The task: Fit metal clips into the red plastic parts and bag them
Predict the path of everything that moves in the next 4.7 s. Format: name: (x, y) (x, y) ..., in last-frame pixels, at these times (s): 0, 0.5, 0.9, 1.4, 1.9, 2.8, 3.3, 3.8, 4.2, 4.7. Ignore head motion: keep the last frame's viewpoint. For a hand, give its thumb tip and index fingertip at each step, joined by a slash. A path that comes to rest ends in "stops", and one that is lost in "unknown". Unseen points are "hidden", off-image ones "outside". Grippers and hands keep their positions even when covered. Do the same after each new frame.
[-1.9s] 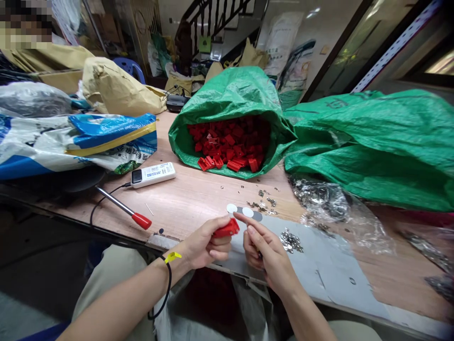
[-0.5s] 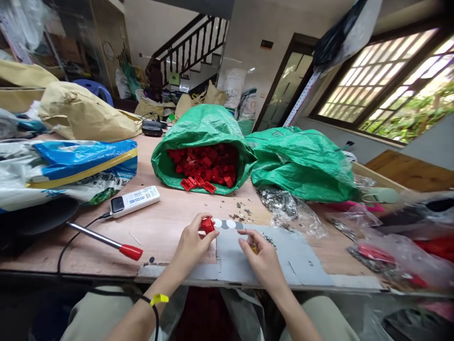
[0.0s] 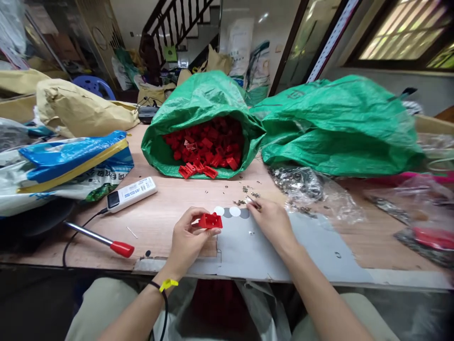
red plastic part: (211, 222) (215, 231) (215, 233) (214, 233) (218, 236) (211, 237) (224, 239) stops
small yellow-handled screwdriver: (254, 203) (243, 217) (240, 223) (235, 223) (240, 228) (231, 229) (256, 228) (260, 230) (253, 228) (256, 229)
left hand: (219, 228)/(209, 217) (223, 236)/(211, 231) (224, 235)/(213, 234) (219, 232)/(213, 232) (223, 236)/(219, 234) (221, 245)/(208, 234) (229, 246)/(226, 236) (230, 245)/(221, 235) (230, 245)/(220, 237) (230, 246)/(218, 239)
right hand: (250, 204)/(249, 210) (226, 213)/(233, 225) (220, 216)/(226, 228) (217, 218)/(222, 225) (220, 227)/(227, 235) (224, 230)/(225, 241) (253, 232)/(252, 236) (255, 236)/(255, 238) (242, 229)/(237, 230) (241, 231)/(244, 237)

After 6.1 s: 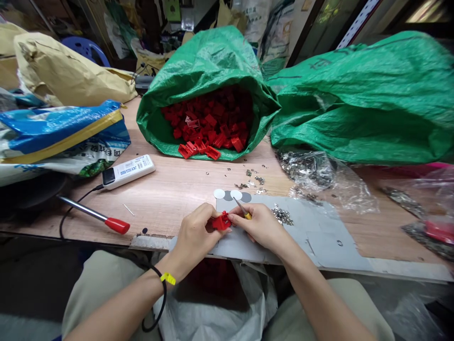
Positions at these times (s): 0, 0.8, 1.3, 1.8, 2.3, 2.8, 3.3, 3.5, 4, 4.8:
red plastic part: (221, 222) (220, 219) (221, 220) (222, 220) (221, 221) (222, 220) (222, 220) (222, 220) (206, 201) (232, 264)
small yellow-handled screwdriver: (244, 211) (244, 221) (245, 222) (245, 221) (245, 222) (244, 222) (237, 224) (238, 223) (238, 218) hidden
left hand: (226, 226)/(216, 225) (226, 226)/(224, 215) (225, 227)/(224, 217) (227, 227)/(225, 218) (226, 227)/(224, 219) (227, 227)/(224, 218) (227, 225)/(227, 219) (227, 227)/(225, 220) (203, 191)/(207, 206) (241, 262)/(233, 254)
right hand: (228, 214)/(227, 220) (240, 222)/(232, 223) (241, 223)/(232, 224) (239, 222)/(233, 226) (238, 221)/(233, 225) (239, 222)/(231, 226) (236, 223)/(234, 232) (237, 222)/(234, 230) (232, 216)/(223, 201) (252, 191)/(246, 179)

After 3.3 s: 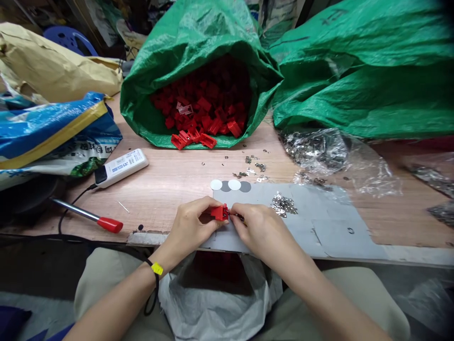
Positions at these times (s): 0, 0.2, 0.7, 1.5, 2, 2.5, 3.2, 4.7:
red plastic part: (219, 213) (219, 213) (199, 195) (226, 262) hidden hidden hidden hidden
red plastic part: (208, 141) (208, 141) (208, 141) (208, 141) (205, 140) (210, 198) (216, 203) (219, 204)
small yellow-handled screwdriver: (236, 215) (236, 214) (234, 211) hidden hidden hidden (253, 172) (240, 194)
left hand: (224, 218)/(224, 212) (225, 220)/(222, 212) (194, 185)/(200, 200) (233, 262)/(228, 250) (231, 254)/(234, 241) (211, 204)/(218, 191) (215, 218)/(221, 196) (222, 213)/(215, 206)
right hand: (235, 215)/(233, 224) (235, 214)/(232, 222) (227, 209)/(218, 193) (250, 180)/(244, 167) (211, 142)/(213, 139) (207, 205)/(209, 219) (249, 174)/(248, 179) (225, 198)/(233, 213)

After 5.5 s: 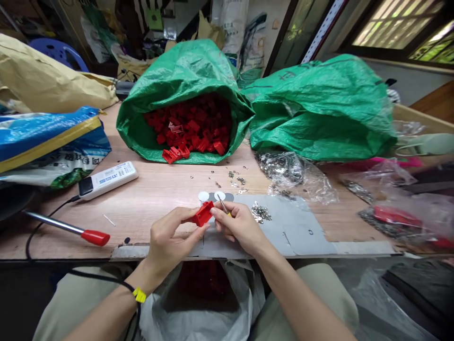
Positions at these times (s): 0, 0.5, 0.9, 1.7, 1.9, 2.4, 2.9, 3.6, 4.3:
red plastic part: (203, 214) (208, 216) (207, 221) stops
small yellow-handled screwdriver: (226, 210) (244, 215) (261, 212) (250, 210) (252, 208) (248, 208) (229, 217) stops
left hand: (204, 224)/(201, 213) (206, 223)/(203, 214) (210, 227)/(208, 219) (212, 229)/(209, 221) (213, 229)/(210, 221) (210, 231)/(208, 222) (211, 232)/(208, 224) (207, 231)/(213, 224) (211, 231)/(211, 221)
right hand: (211, 208)/(208, 211) (228, 217)/(229, 215) (258, 215)/(257, 218) (241, 211)/(239, 213) (242, 208)/(238, 208) (242, 211)/(240, 212) (220, 221)/(221, 224) (215, 221)/(222, 211) (214, 218)/(220, 209)

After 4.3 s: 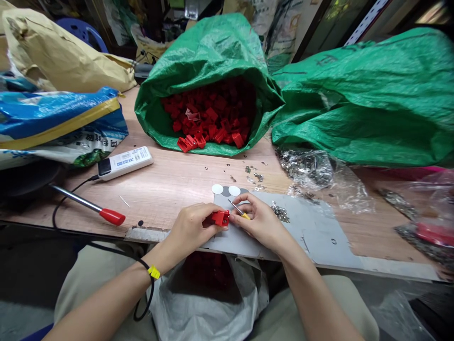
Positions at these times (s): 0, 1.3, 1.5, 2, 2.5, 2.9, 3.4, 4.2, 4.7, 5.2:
red plastic part: (221, 219) (220, 217) (220, 218) (219, 217) (220, 215) (221, 217) (222, 217) (221, 218) (222, 220) (213, 207)
small yellow-handled screwdriver: (241, 212) (240, 222) (239, 222) (239, 221) (238, 222) (237, 221) (238, 220) (239, 221) (239, 218) (243, 219)
left hand: (223, 226)/(225, 216) (222, 224)/(224, 215) (221, 224)/(225, 217) (222, 224)/(223, 216) (223, 222)/(224, 214) (222, 223)/(224, 216) (225, 223)/(225, 216) (223, 225)/(225, 217) (220, 225)/(226, 218) (225, 211)/(216, 208)
right hand: (228, 214)/(234, 204) (236, 219)/(231, 227) (236, 220)/(231, 228) (234, 218)/(231, 226) (232, 220)/(232, 227) (232, 219)/(232, 228) (234, 220)/(230, 226) (233, 219)/(236, 229) (234, 220)/(235, 228) (239, 219)/(237, 222)

